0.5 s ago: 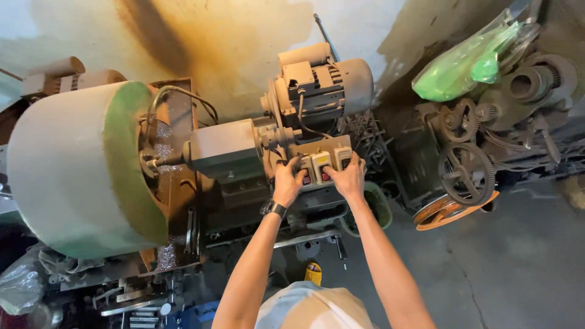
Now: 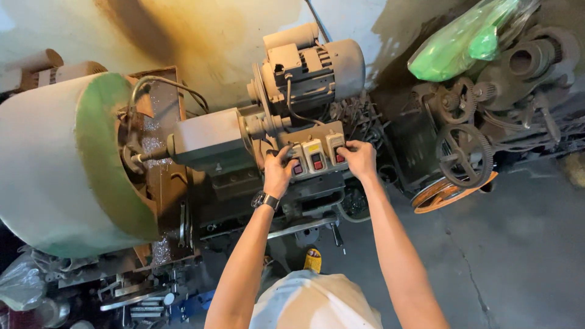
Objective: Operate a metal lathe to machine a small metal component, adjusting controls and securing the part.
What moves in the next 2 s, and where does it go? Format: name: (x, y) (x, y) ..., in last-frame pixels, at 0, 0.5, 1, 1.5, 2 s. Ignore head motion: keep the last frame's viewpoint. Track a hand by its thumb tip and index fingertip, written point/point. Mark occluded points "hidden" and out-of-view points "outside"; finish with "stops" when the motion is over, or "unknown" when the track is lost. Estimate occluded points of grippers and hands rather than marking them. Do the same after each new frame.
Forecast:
left hand: (296, 162)/(289, 147) (255, 174)/(248, 157) (242, 162)/(227, 133) (244, 163)/(228, 134) (246, 168)/(228, 137)
right hand: (339, 150)/(345, 144) (360, 199)/(360, 199) (343, 230)/(345, 227) (336, 234)/(340, 234) (324, 245)/(325, 249)

